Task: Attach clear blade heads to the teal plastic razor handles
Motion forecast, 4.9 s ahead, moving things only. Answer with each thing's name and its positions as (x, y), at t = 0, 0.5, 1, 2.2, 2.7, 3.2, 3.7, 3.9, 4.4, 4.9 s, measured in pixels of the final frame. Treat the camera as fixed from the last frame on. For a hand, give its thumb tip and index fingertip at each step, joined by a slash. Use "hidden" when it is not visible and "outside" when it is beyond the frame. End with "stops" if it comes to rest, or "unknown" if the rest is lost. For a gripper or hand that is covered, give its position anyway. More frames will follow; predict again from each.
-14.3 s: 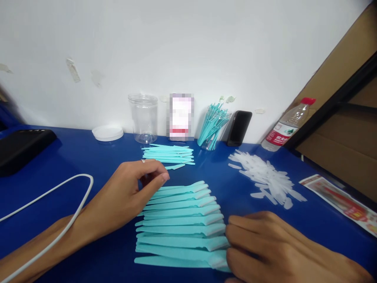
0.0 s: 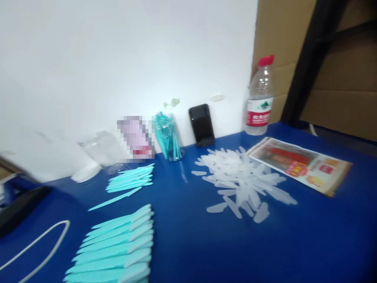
teal plastic razor handle: (116, 199) (116, 199) (120, 201) hidden hidden (70, 238) (86, 236) (91, 222) (106, 211) (100, 227)
clear blade head: hidden hidden (206, 210) (95, 203) (77, 217) (69, 229) (85, 231) (90, 223) (113, 216) (100, 225)

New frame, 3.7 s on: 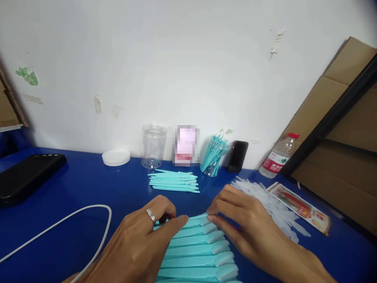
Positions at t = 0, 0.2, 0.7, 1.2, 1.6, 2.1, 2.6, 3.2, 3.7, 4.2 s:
teal plastic razor handle: (186, 223) (188, 210) (192, 204) (190, 217) (186, 228) (188, 219) (191, 219) (221, 185) (192, 221) (188, 243)
clear blade head: (210, 217) (214, 211) (215, 211) (211, 215) (210, 218) (211, 217) (209, 217) (213, 215) (215, 214) (214, 228)
left hand: (174, 232)/(190, 232) (169, 215)/(187, 209) (158, 181)/(160, 188) (170, 212)/(179, 213) (160, 187)/(163, 197) (165, 195)/(167, 199) (160, 225)/(180, 217) (167, 205)/(177, 207) (166, 199)/(174, 200) (164, 199)/(171, 194)
right hand: (211, 219)/(209, 227) (216, 209)/(215, 217) (216, 210)/(220, 219) (213, 216)/(217, 221) (218, 220)/(220, 234) (220, 221)/(227, 237) (215, 220)/(215, 228) (232, 191)/(232, 199) (229, 215)/(226, 224) (234, 198)/(232, 205)

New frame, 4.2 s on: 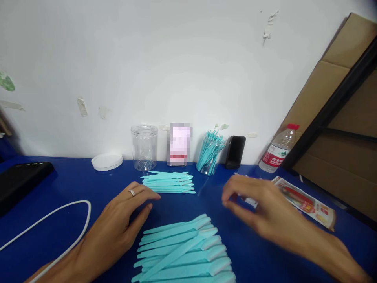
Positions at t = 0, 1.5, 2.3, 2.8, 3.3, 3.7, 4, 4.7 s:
teal plastic razor handle: hidden (153, 193) (171, 214) (178, 238) (187, 241) (213, 175) (212, 173) (215, 178)
clear blade head: hidden (216, 185) (199, 208) (202, 231) (215, 244) (229, 187) (229, 186) (233, 189)
left hand: (154, 205)/(162, 198) (144, 194)/(144, 207) (155, 222)/(157, 215) unknown
right hand: (229, 200)/(227, 207) (215, 185)/(218, 192) (202, 209)/(203, 214) (203, 228)/(205, 234) (210, 254)/(204, 248) (224, 187)/(223, 190) (226, 185)/(223, 187) (228, 189)/(222, 188)

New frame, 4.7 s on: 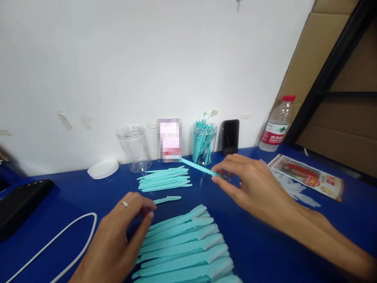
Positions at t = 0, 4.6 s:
left hand: (153, 214)/(153, 213) (142, 218)/(145, 201)
right hand: (217, 178)/(212, 178) (196, 215)/(204, 221)

